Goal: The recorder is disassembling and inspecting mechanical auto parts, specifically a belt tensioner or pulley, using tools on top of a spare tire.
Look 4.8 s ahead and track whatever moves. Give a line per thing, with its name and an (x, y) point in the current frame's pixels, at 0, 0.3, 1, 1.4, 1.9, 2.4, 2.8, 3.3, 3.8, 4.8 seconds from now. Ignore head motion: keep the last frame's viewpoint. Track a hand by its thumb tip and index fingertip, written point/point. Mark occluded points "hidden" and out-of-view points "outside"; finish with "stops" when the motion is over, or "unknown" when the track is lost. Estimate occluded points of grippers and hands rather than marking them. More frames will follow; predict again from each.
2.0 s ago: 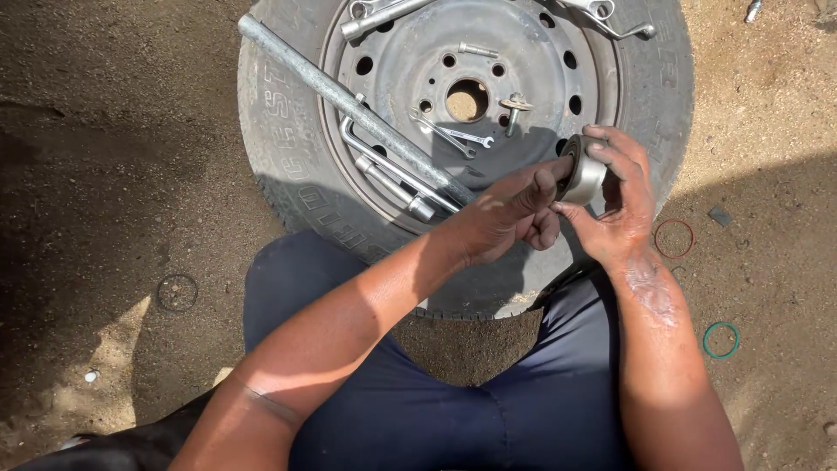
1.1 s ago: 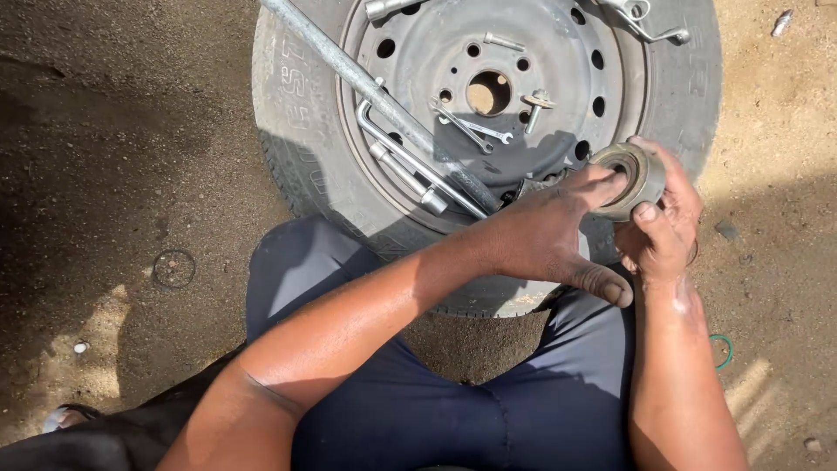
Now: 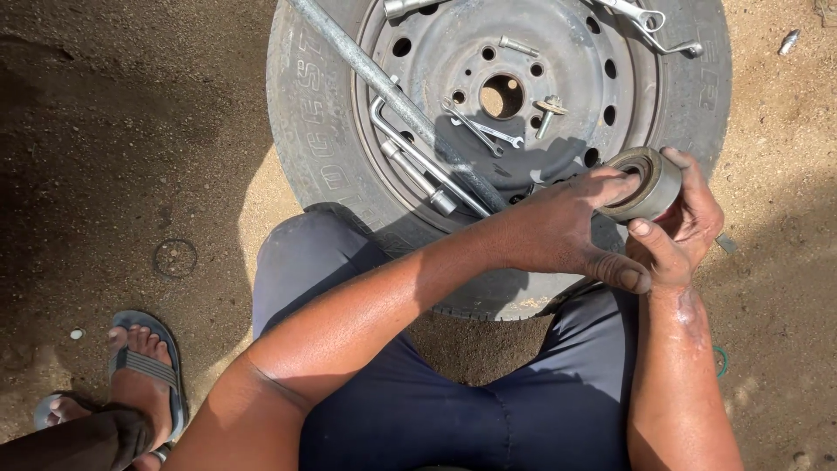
metal idler pulley with bearing: (642, 184) (648, 182) (735, 182) (699, 148) (746, 174) (722, 157) (694, 155) (732, 158) (715, 169) (710, 171)
bolt with large round washer: (549, 110) (549, 110) (564, 124) (569, 74) (552, 63) (559, 86) (579, 94) (586, 85) (646, 123) (636, 130)
left hand: (623, 293)/(627, 178) (624, 214)/(623, 159) (566, 132)/(575, 89) (572, 71)/(573, 62) (559, 78)/(564, 59) (548, 58)/(554, 82) (565, 81)/(564, 73) (579, 107)/(577, 59) (614, 136)/(633, 93) (611, 145)/(627, 100)
right hand: (634, 222)/(668, 157) (639, 215)/(671, 153) (806, 200)/(726, 158) (746, 158)/(718, 117) (818, 189)/(756, 125) (796, 183)/(752, 131) (717, 181)/(739, 133) (760, 200)/(788, 139) (738, 213)/(771, 139) (711, 212)/(774, 139)

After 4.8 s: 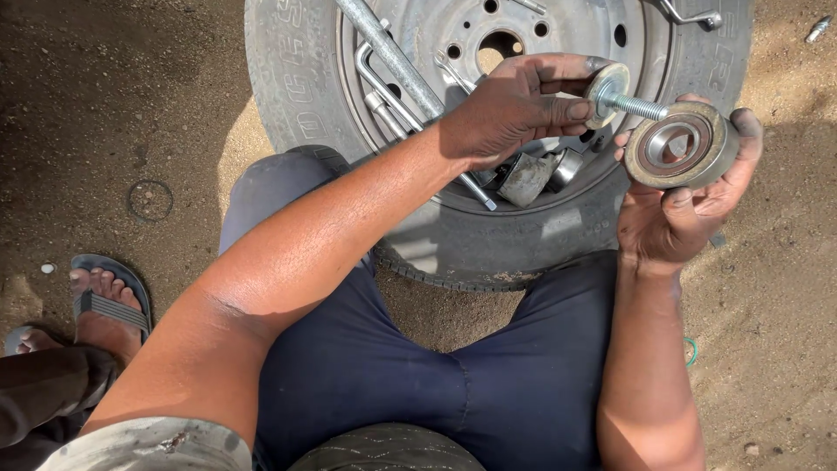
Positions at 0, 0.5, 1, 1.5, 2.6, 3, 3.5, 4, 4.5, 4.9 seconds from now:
metal idler pulley with bearing: (679, 147) (652, 136) (650, 130) (645, 125) (627, 126) (613, 125) (608, 129) (599, 125) (560, 125) (558, 132)
bolt with large round washer: (611, 98) (615, 107) (615, 117) (614, 111) (605, 118) (600, 114) (593, 118) (604, 125) (567, 129) (564, 137)
left hand: (585, 110)/(607, 72) (599, 135)/(615, 76) (605, 156)/(611, 93) (605, 140)/(606, 83) (596, 130)/(604, 94) (594, 112)/(595, 88) (580, 123)/(594, 99) (572, 114)/(586, 94) (533, 126)/(560, 101) (536, 131)/(565, 110)
right hand: (675, 186)/(741, 120) (623, 177)/(709, 115) (605, 174)/(697, 109) (604, 169)/(692, 101) (602, 166)/(680, 98) (584, 170)/(647, 98) (595, 166)/(633, 105) (580, 167)/(637, 98) (531, 161)/(592, 93) (522, 184)/(592, 95)

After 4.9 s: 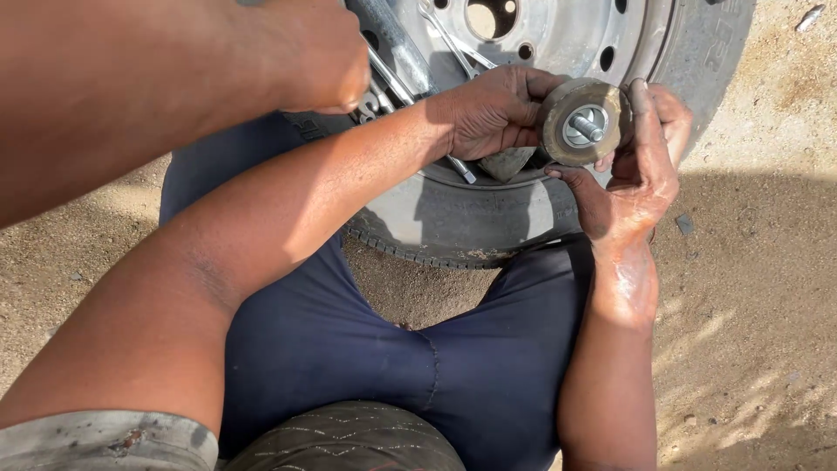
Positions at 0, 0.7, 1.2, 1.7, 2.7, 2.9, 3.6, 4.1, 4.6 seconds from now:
metal idler pulley with bearing: (583, 122) (606, 122) (626, 114) (622, 111) (621, 115) (627, 114) (786, 133) (786, 130) (777, 134)
bolt with large round washer: (586, 127) (615, 129) (638, 119) (630, 111) (630, 116) (633, 113) (580, 128) (556, 31) (572, 54)
left hand: (559, 118)/(591, 97) (580, 109)/(599, 95) (595, 110)/(607, 85) (583, 112)/(611, 91) (601, 88)/(611, 112) (593, 66)/(602, 104) (588, 117)/(580, 118) (558, 18)/(552, 13) (569, 56)/(584, 36)
right hand: (537, 174)/(631, 85) (571, 167)/(659, 91) (587, 152)/(682, 78) (593, 140)/(678, 83) (567, 156)/(663, 81) (582, 153)/(684, 83) (827, 186)/(777, 132) outside/(774, 129) (815, 184)/(752, 135)

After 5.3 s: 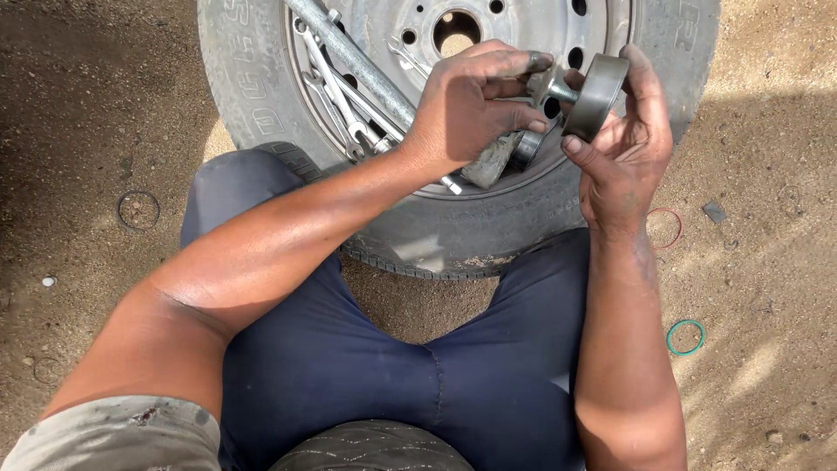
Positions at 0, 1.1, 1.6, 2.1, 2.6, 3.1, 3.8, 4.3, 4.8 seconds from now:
metal idler pulley with bearing: (596, 98) (564, 109) (562, 109) (565, 119) (568, 132) (544, 121) (490, 89) outside hidden
bolt with large round washer: (548, 85) (546, 104) (546, 105) (550, 117) (551, 136) (532, 132) (487, 97) outside hidden
left hand: (540, 116)/(548, 59) (546, 128)/(549, 82) (543, 127)/(549, 90) (542, 135)/(549, 97) (556, 172)/(573, 89) (538, 163)/(542, 80) (498, 134)/(471, 52) outside unknown
right hand: (559, 138)/(633, 49) (568, 156)/(568, 91) (546, 151)/(584, 68) (595, 147)/(562, 108) (620, 149)/(587, 121) (558, 136)/(566, 99) (542, 147)/(565, 79) (529, 123)/(519, 116) (529, 136)/(536, 138)

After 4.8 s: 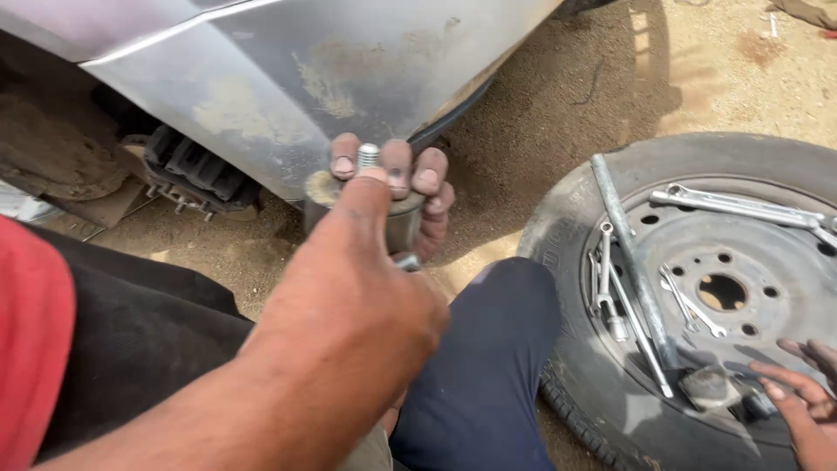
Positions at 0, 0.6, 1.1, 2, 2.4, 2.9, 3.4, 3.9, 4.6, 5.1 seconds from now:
belt tensioner with black pulley: (723, 392) (723, 392) (709, 396) (747, 366) (747, 373) (729, 374) (725, 369) (700, 335) (734, 388) (735, 356)
left hand: (355, 172)/(387, 155) (284, 214)/(302, 193) unknown
right hand: (770, 385)/(776, 392) (820, 406)/outside (693, 423)/(721, 358) (728, 415)/outside (727, 418)/outside (720, 437)/outside (731, 431)/outside (751, 461)/(828, 354) (760, 423)/(813, 350) outside/(815, 370)

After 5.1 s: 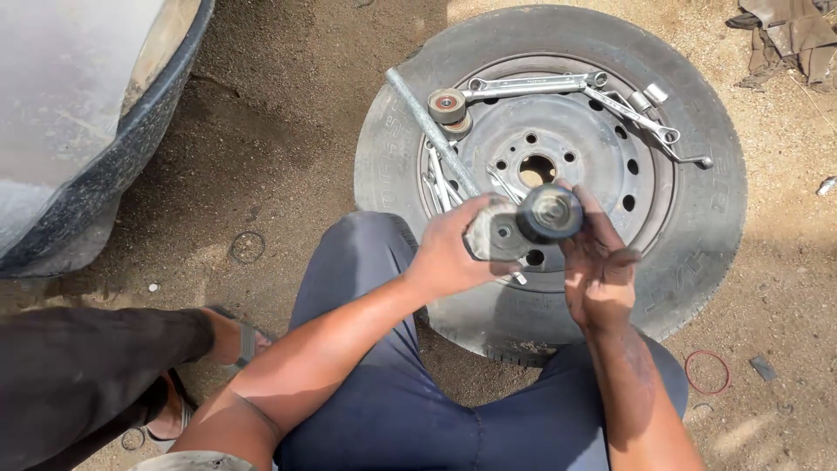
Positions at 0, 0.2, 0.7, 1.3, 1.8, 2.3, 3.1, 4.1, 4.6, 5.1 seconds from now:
belt tensioner with black pulley: (523, 225) (449, 148) (530, 222) (484, 169) (509, 222) (509, 220) (509, 220) (506, 224) (524, 227) (521, 216)
left hand: (514, 267)/(494, 194) (464, 192)/(436, 142) (511, 267)/(507, 190) (487, 213)/(463, 151) (498, 258)/(512, 187) (506, 256)/(510, 179) (502, 262)/(507, 185) (506, 262)/(503, 187) (512, 253)/(494, 194) (527, 220)/(519, 196)
right hand: (650, 248)/(572, 212) (636, 279)/(566, 275) (549, 252)/(583, 187) (677, 253)/(621, 264) (527, 251)/(542, 191) (556, 231)/(551, 228) (528, 254)/(537, 207) (531, 257)/(543, 196) (551, 250)/(545, 209) unknown

